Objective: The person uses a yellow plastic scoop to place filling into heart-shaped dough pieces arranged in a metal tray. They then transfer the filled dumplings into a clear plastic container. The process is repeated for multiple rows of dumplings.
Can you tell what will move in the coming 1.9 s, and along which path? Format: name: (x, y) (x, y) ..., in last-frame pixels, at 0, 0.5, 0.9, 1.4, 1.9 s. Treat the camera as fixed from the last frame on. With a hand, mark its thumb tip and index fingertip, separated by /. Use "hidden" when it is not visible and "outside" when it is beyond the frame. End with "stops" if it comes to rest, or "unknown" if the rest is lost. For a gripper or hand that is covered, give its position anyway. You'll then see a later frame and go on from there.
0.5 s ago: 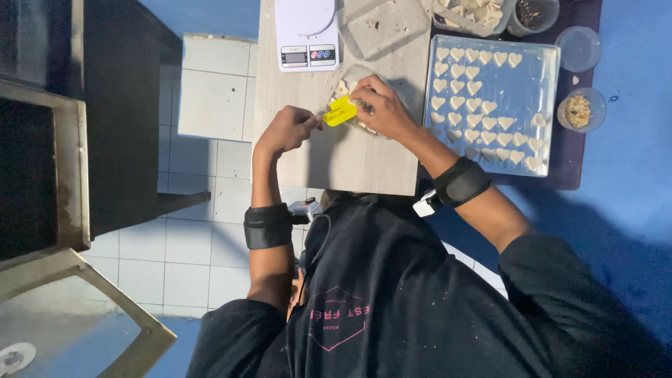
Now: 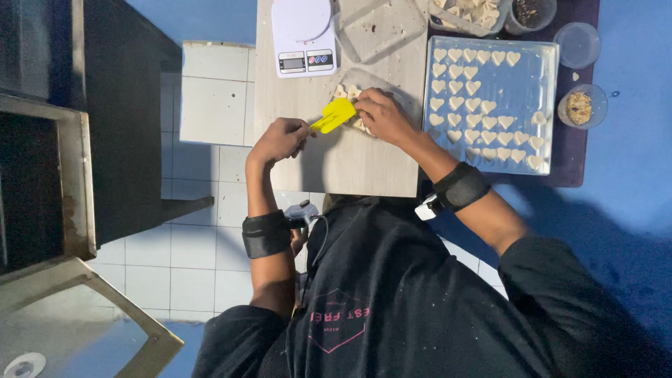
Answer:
yellow plastic spatula: (332, 118) (341, 130) (368, 147) (379, 145) (391, 136)
left hand: (307, 129)/(312, 138) (319, 141)/(320, 144) (343, 156)/(345, 151) (360, 154)/(359, 148) (377, 150)/(373, 144)
right hand: (361, 114)/(357, 108) (369, 113)/(366, 107) (390, 110)/(386, 105) (421, 121)/(419, 117) (452, 122)/(449, 118)

